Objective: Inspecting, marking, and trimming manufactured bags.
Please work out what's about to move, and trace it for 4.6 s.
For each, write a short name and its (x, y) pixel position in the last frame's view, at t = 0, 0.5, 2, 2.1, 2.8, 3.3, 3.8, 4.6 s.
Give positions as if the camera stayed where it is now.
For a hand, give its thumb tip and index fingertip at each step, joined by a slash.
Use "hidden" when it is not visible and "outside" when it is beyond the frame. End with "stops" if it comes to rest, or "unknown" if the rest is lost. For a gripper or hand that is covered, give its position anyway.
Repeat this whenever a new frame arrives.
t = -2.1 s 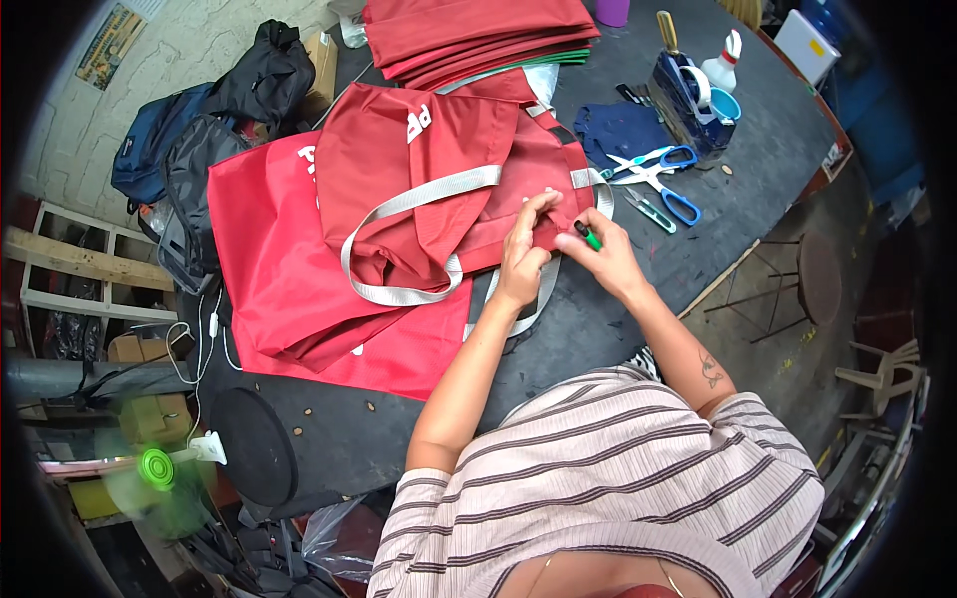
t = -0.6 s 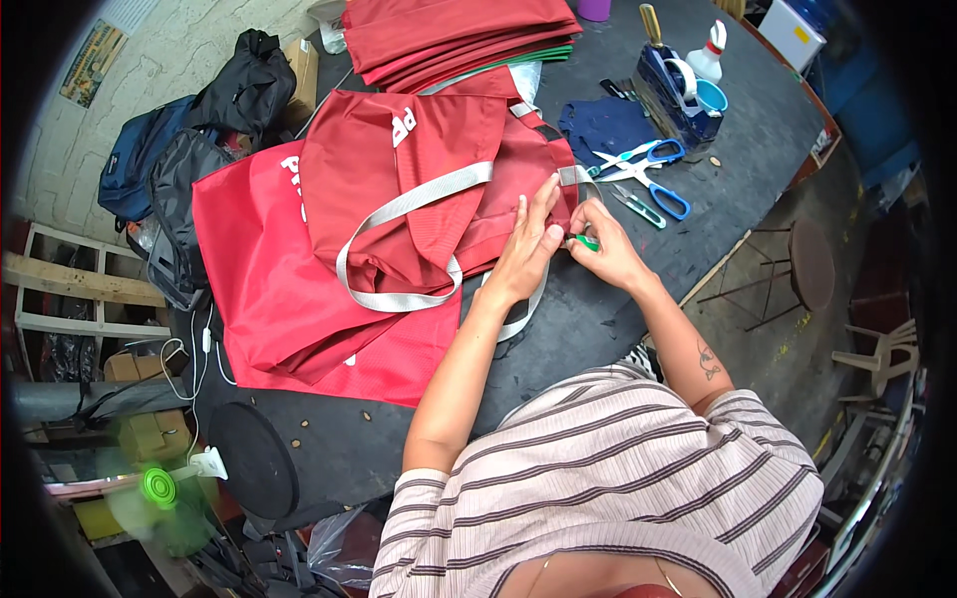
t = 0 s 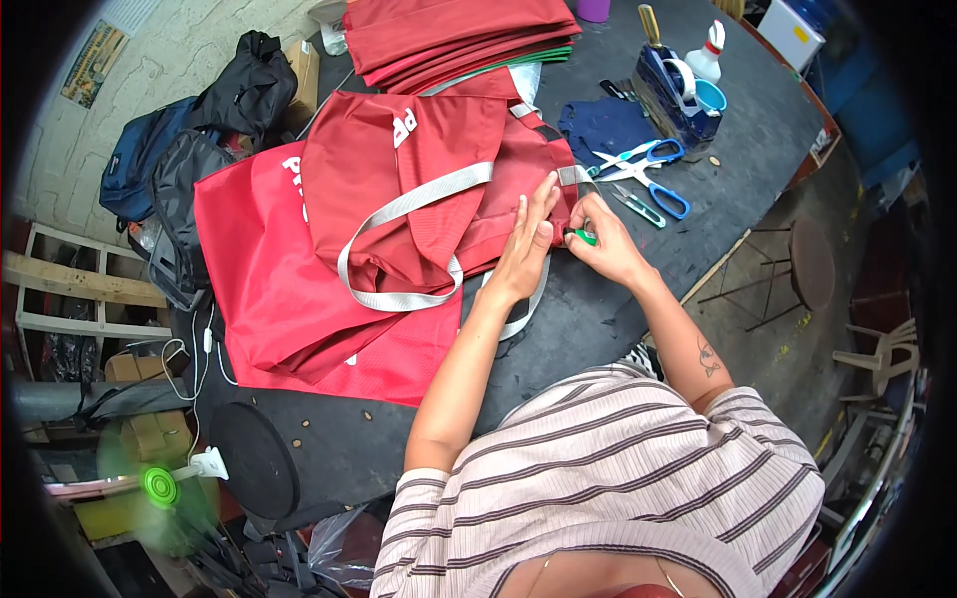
green lighter: (583, 236) (584, 234) hidden (605, 249) (576, 277) (549, 252) (565, 237) (532, 185)
right hand: (570, 239)/(581, 224) (570, 235)/(581, 222) (603, 221)/(612, 221) (588, 246)/(604, 234) (560, 280)/(569, 264) (538, 253)/(550, 238) (538, 241)/(550, 215) (521, 183)/(537, 167)

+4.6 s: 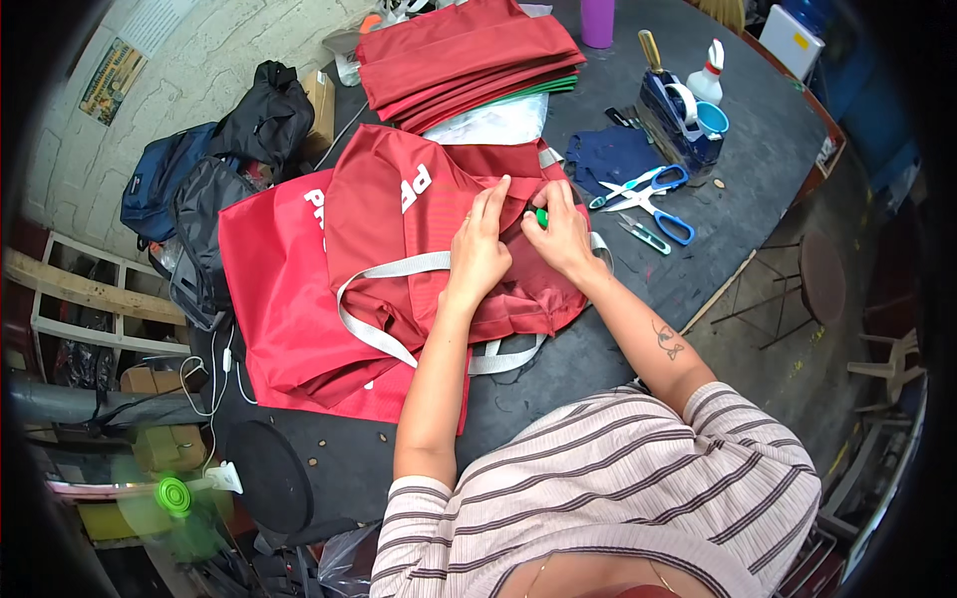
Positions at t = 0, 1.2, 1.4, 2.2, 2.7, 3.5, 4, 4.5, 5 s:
green lighter: (540, 218) (546, 185) (542, 184) (537, 209) (522, 206) (531, 203) (539, 207) (548, 199) (667, 217)
dark red tote bag with grey handles: (449, 236) (450, 234) (449, 235) (453, 237) (452, 239) (456, 240) (455, 241) (463, 244) (468, 244)
left hand: (492, 239)/(505, 180) (511, 233)/(505, 210) (518, 232)/(506, 210) (480, 187)/(481, 182) (471, 171)/(475, 184) (477, 165)/(480, 182) (481, 165)/(482, 182) (495, 171)/(495, 184) (430, 203)/(432, 196)
right hand: (529, 216)/(544, 200) (535, 186)/(551, 169) (531, 184)/(547, 168) (525, 210)/(543, 193) (511, 207)/(527, 188) (518, 202)/(536, 186) (507, 209)/(533, 194) (509, 201)/(540, 195) (645, 223)/(668, 197)

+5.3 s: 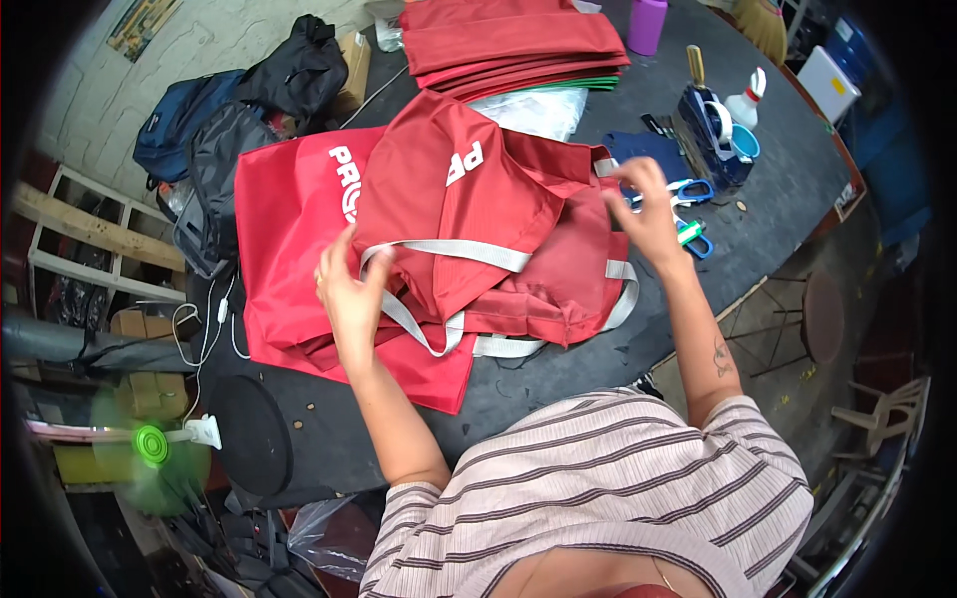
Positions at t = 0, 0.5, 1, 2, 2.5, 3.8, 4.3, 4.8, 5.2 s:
dark red tote bag with grey handles: (486, 221) (531, 206) (521, 210) (391, 20) outside (562, 268) (552, 261) (562, 278) (551, 267)
left hand: (374, 256)/(345, 236) (375, 283)/(382, 283) (440, 277)/(421, 243) (165, 85)/(163, 74) (99, 289)/(122, 243) (472, 274)/(450, 265) (426, 368)/(402, 320) (432, 415)/(386, 334) (431, 377)/(418, 357)
right hand: (605, 201)/(609, 177) (652, 131)/(643, 127) (495, 86)/(495, 66) unknown

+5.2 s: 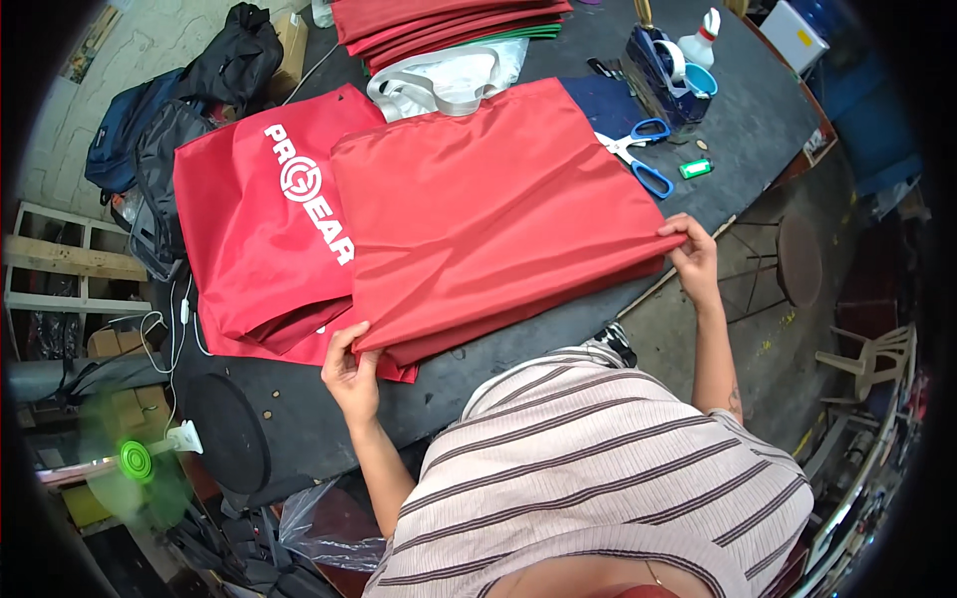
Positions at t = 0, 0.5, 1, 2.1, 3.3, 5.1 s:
dark red tote bag with grey handles: (496, 217) (503, 227) (320, 52) (413, 184) (436, 214) (440, 226)
left hand: (383, 344)/(367, 324) (410, 358)/(397, 347) (102, 97)/(118, 110) (329, 301)/(315, 291) (328, 336)/(345, 344) (522, 286)/(505, 236)
right hand: (660, 253)/(658, 230) (673, 264)/(670, 253) outside (571, 153)/(561, 149) (599, 195)/(608, 208) (554, 256)/(562, 202)

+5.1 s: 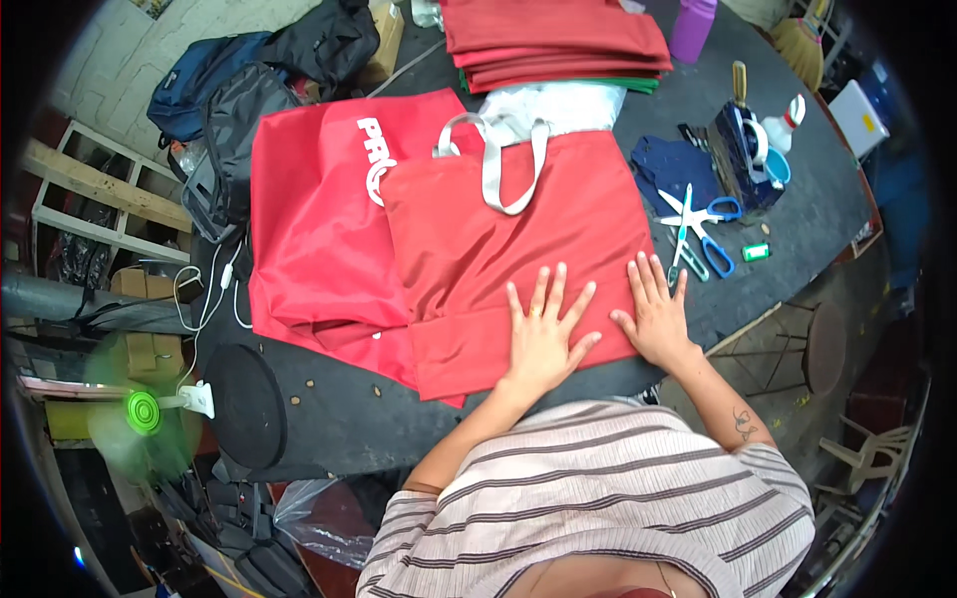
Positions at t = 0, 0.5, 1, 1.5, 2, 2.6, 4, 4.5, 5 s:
dark red tote bag with grey handles: (520, 262) (528, 254) (529, 256) (535, 257) (528, 262) (539, 263) (525, 255) (529, 260) (539, 257)
right hand: (618, 313)/(637, 264) (523, 173)/(520, 156) (528, 183)/(533, 167) (524, 176)/(528, 167) (522, 104)/(524, 103) (515, 107)/(527, 113) (452, 107)/(460, 133) (463, 81)/(510, 93) (601, 298)/(614, 252)

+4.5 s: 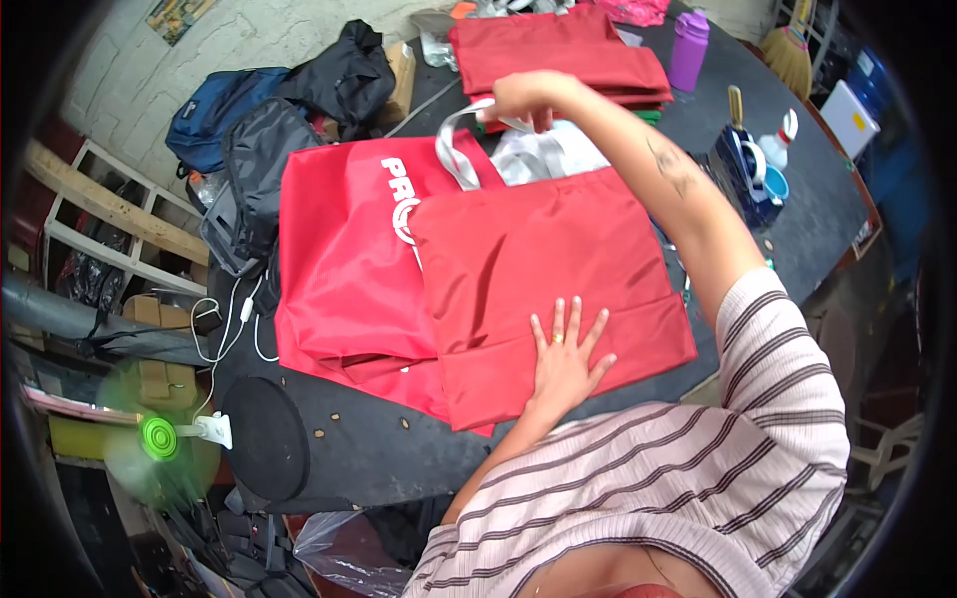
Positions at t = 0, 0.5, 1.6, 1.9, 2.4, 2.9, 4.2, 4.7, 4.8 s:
dark red tote bag with grey handles: (550, 292) (556, 288) (603, 41) (508, 22) (555, 3) (558, 48) stops
bright red ProGear tote bag: (362, 251) (362, 251) (362, 251) (362, 251) (362, 251) (362, 251) (435, 272) stops
left hand: (612, 356)/(604, 310) (493, 341)/(471, 307) (105, 159)/(158, 108) outside (443, 25)/(442, 28) (406, 134)/(403, 121) (577, 236)/(578, 219) (574, 233)/(564, 215) (563, 223)/(558, 218)
right hand: (477, 123)/(520, 132) (616, 324)/(625, 279) unknown

